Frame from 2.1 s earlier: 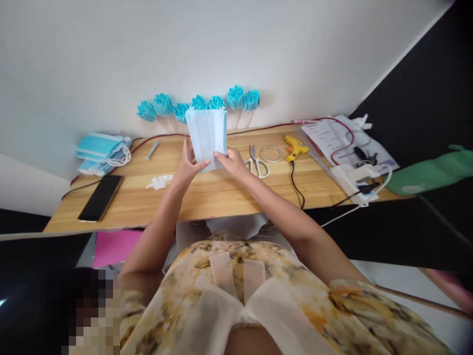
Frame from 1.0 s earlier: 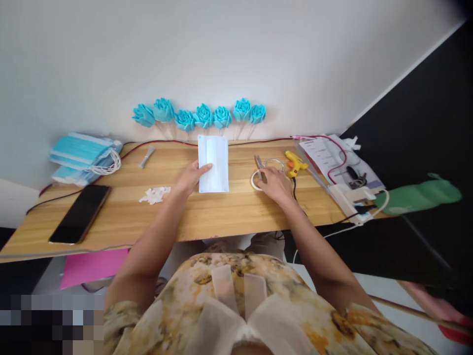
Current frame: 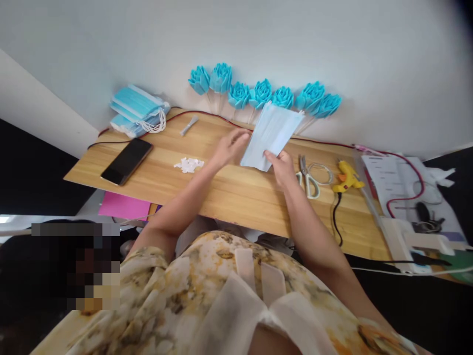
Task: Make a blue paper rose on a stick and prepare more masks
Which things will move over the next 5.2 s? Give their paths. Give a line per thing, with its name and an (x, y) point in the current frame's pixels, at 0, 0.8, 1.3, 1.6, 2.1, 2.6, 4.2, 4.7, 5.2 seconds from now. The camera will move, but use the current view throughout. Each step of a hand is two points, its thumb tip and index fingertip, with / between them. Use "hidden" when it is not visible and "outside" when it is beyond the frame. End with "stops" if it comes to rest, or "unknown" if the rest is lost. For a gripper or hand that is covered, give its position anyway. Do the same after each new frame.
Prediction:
flat stack of trimmed light blue masks: (271, 136) (278, 151) (256, 172) (262, 170) (272, 166) (259, 174) (263, 139) (270, 155) (265, 154)
white double-sided tape roll: hidden hidden hidden hidden hidden hidden (128, 169) (325, 144) (326, 154)
left hand: (246, 136)/(247, 138) (194, 163)/(196, 164) (183, 162)/(187, 154) (144, 160)/(129, 143) (140, 164)/(122, 150) (142, 162)/(126, 145) (246, 134)/(253, 129) (254, 140)/(251, 134) (245, 139)/(243, 133)
right hand: (263, 152)/(263, 152) (266, 160)/(267, 166) (261, 171)/(263, 173) (265, 169)/(268, 171) (269, 166)/(274, 171) (267, 168)/(277, 171) (140, 174)/(144, 172) (316, 149)/(314, 148) (301, 164)/(295, 161)

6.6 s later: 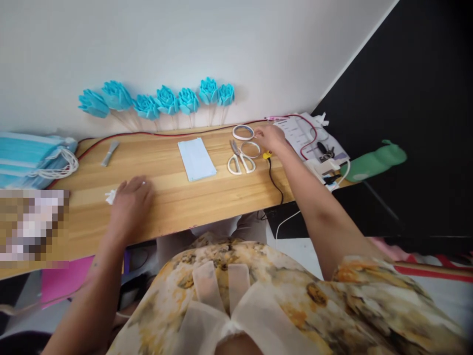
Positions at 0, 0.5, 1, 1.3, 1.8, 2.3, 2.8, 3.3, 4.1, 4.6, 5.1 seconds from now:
white double-sided tape roll: (243, 132) (222, 126) (206, 147) (204, 146) (208, 141) (212, 130) (214, 126) (202, 138) (190, 147) (190, 148) (196, 149)
left hand: (154, 191)/(160, 188) (188, 168)/(192, 162) (215, 152)/(213, 158) (210, 149)/(210, 156) (203, 143)/(207, 142) (209, 157)/(213, 161) (186, 161)/(182, 165) (103, 188)/(106, 197) (140, 160)/(145, 157) (199, 162)/(198, 164) (197, 167)/(199, 165)
right hand: (258, 134)/(254, 132) (229, 134)/(226, 135) (214, 158)/(214, 161) (215, 154)/(215, 157) (213, 150)/(215, 152) (224, 133)/(221, 135) (227, 128)/(224, 133) (215, 138)/(217, 139) (198, 153)/(199, 155) (201, 174)/(196, 164) (197, 169)/(197, 167)

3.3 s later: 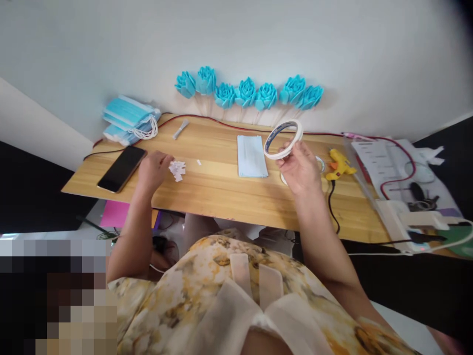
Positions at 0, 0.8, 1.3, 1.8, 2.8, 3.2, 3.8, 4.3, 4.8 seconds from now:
white double-sided tape roll: (284, 139) (268, 145) (271, 146) (279, 150) (274, 152) (268, 145) (265, 126) (267, 136) (261, 131)
left hand: (171, 157)/(170, 165) (215, 143)/(216, 141) (271, 163)/(265, 164) (266, 167)/(266, 165) (267, 177)/(264, 176) (267, 145)/(262, 151) (259, 148)/(262, 148) (263, 159)/(262, 161) (259, 147)/(257, 147)
right hand: (293, 143)/(290, 144) (268, 153)/(264, 154) (264, 174)/(260, 163) (267, 169)/(263, 167) (271, 164)/(260, 158) (254, 164)/(252, 167) (260, 142)/(259, 138) (271, 141)/(257, 146) (279, 138)/(256, 137)

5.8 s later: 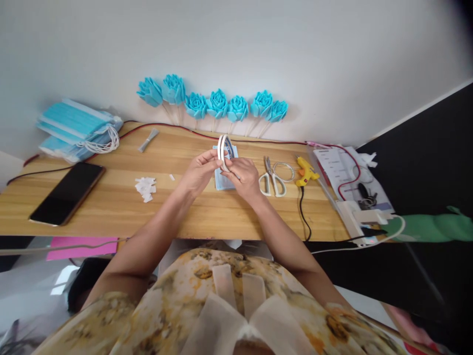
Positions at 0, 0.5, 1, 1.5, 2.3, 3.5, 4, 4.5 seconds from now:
white double-sided tape roll: (225, 154) (225, 153) (226, 154) (225, 155) (224, 152) (281, 152) stops
left hand: (227, 161)/(226, 156) (226, 158)/(226, 158) (219, 152)/(227, 155) (215, 145)/(225, 158) (227, 163)/(227, 151) (230, 165)/(230, 159) (233, 169)/(234, 165) (235, 171)/(234, 166)
right hand: (221, 171)/(220, 171) (220, 172)/(220, 172) (220, 171)/(220, 170) (219, 171)/(219, 171) (219, 167)/(218, 165) (284, 166)/(281, 165) (285, 178)/(282, 179) (289, 176)/(287, 178)

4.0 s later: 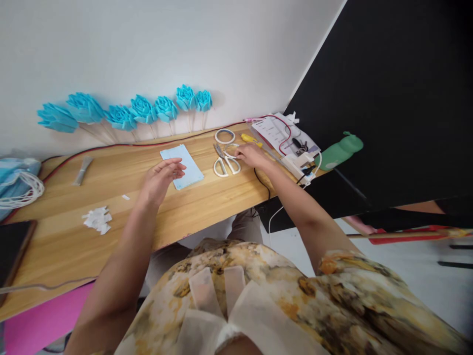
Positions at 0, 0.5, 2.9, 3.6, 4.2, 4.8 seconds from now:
right hand: (237, 157)/(235, 159) (239, 154)/(238, 157) (231, 141)/(229, 143) (232, 142)/(231, 145) (221, 144)/(224, 144) (224, 145)/(226, 145)

